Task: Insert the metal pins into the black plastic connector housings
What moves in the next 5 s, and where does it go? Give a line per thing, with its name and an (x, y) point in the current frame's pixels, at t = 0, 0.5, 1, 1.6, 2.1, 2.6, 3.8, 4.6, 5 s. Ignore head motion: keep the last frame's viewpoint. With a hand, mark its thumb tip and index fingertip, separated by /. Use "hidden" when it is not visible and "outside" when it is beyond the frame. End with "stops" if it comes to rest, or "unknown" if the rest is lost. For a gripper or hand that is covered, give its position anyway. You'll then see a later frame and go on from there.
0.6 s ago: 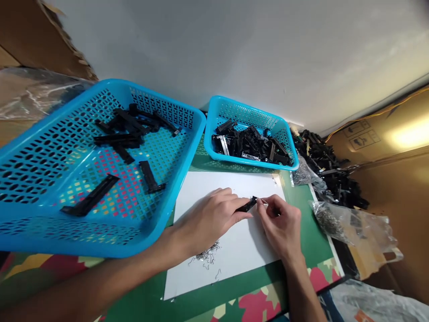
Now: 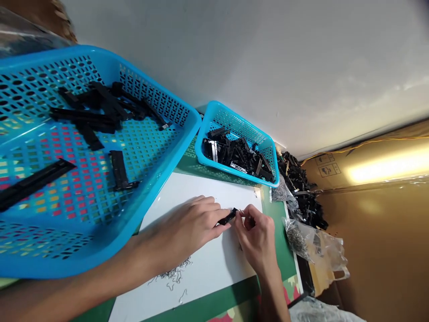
black plastic connector housing: (227, 218) (227, 219) (226, 219) (226, 219) (224, 209) hidden hidden hidden hidden
left hand: (228, 226)/(229, 226) (227, 225)/(228, 228) (227, 226)/(228, 225) (224, 226)/(226, 227) (228, 210)/(230, 207) (213, 191)/(214, 202) (208, 189)/(197, 194) (212, 191)/(209, 203) unknown
right hand: (236, 214)/(247, 230) (244, 214)/(239, 216) (259, 206)/(250, 209) (248, 209)/(242, 212) (237, 212)/(230, 208) (259, 185)/(261, 182) (196, 254)/(194, 266) (197, 247)/(182, 242) (113, 161)/(129, 176)

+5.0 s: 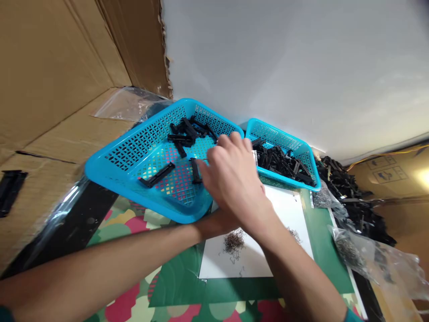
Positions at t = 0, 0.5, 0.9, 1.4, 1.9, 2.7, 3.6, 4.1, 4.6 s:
black plastic connector housing: (196, 171) (246, 140) (275, 197) (272, 190) (275, 197) (273, 197) (283, 196) (284, 200) (281, 203)
right hand: (205, 160)/(210, 169) (240, 151)/(239, 157) (272, 197)/(270, 198) (254, 230)/(249, 230) (284, 216)/(281, 220) (280, 209)/(276, 210) (283, 214)/(276, 215) (285, 214)/(277, 214) (288, 210)/(279, 210)

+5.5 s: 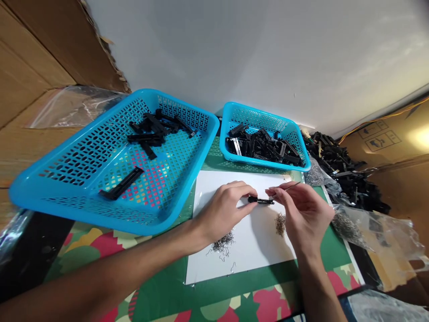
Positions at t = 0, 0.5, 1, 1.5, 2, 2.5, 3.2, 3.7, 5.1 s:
black plastic connector housing: (260, 200) (255, 200) (250, 198) (256, 199) (254, 201) (252, 202) (257, 201) (258, 201) (254, 183)
thin metal needle tool: hidden hidden (277, 185) hidden hidden hidden (271, 195) (282, 185) hidden
left hand: (255, 203)/(260, 200) (256, 203)/(262, 201) (255, 202)/(261, 203) (255, 203)/(261, 199) (254, 205)/(262, 203) (255, 206)/(263, 203) (258, 205)/(261, 201) (257, 205)/(261, 202) (253, 191)/(252, 188)
right hand: (277, 190)/(278, 190) (264, 191)/(267, 194) (263, 188)/(263, 196) (267, 195)/(264, 198) (260, 205)/(260, 210) (260, 205)/(259, 210) (267, 202)/(262, 200) (269, 191)/(272, 191) (297, 215)/(296, 219)

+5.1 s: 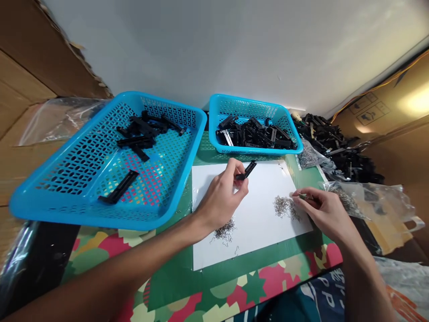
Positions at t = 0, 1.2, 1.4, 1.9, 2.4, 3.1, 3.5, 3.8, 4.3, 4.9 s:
black plastic connector housing: (247, 172) (267, 181) (268, 189) (266, 189) (260, 179) (257, 189) stops
left hand: (247, 179)/(245, 177) (263, 200)/(266, 199) (264, 208)/(265, 207) (259, 205)/(262, 207) (259, 191)/(265, 185) (256, 198)/(263, 196) (260, 202)/(263, 198) (257, 199)/(263, 199) (260, 201)/(262, 201) (262, 201)/(261, 204)
right hand: (293, 197)/(294, 202) (284, 206)/(286, 213) (268, 205)/(270, 210) (269, 204)/(265, 205) (276, 187)/(277, 194) (262, 184)/(267, 193) stops

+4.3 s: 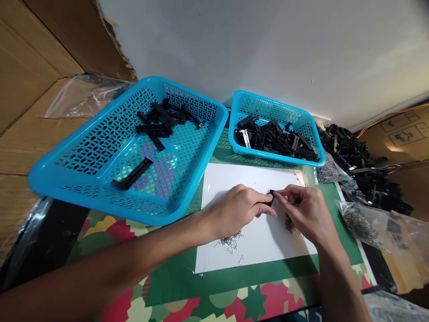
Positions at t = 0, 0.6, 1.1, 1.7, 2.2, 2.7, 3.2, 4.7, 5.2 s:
black plastic connector housing: (269, 198) (270, 197) (270, 197) (270, 197) (272, 194) (273, 191) (266, 155) (268, 177) hidden
left hand: (273, 210)/(274, 209) (276, 211)/(273, 213) (274, 209)/(272, 212) (272, 205)/(277, 207) (273, 205)/(278, 207) (271, 200)/(275, 205) (259, 168)/(266, 165) (266, 188)/(271, 176) (254, 185)/(258, 183)
right hand: (274, 193)/(278, 205) (276, 192)/(278, 203) (274, 193)/(280, 207) (294, 187)/(288, 185) (280, 181)/(286, 189) (277, 181)/(283, 186) (322, 214)/(317, 220) (280, 167)/(278, 168) (220, 136)/(214, 130)

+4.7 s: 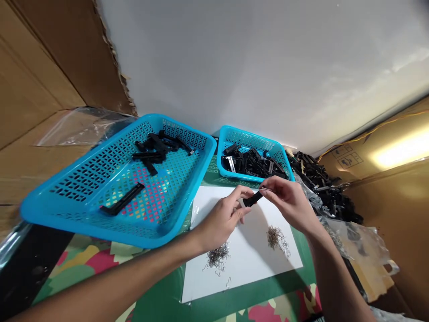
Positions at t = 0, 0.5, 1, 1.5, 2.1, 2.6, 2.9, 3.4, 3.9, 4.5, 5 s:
black plastic connector housing: (125, 199) (125, 199) (125, 199) (161, 180) (253, 210) (253, 198) (257, 198) (258, 204) (256, 203) (259, 201) (261, 204)
thin metal needle tool: hidden hidden hidden hidden hidden (241, 280) (243, 266) hidden hidden (277, 235) (267, 239)
left hand: (251, 208)/(255, 197) (242, 206)/(245, 204) unknown
right hand: (261, 189)/(260, 190) (213, 166)/(208, 161) (134, 198)/(138, 195) (175, 190)/(178, 191) (265, 206)/(264, 209) (235, 283)/(233, 287) (241, 267)/(239, 275) (266, 216)/(265, 216) (261, 217)/(258, 216) (269, 221)/(265, 219) (262, 222)/(253, 221)

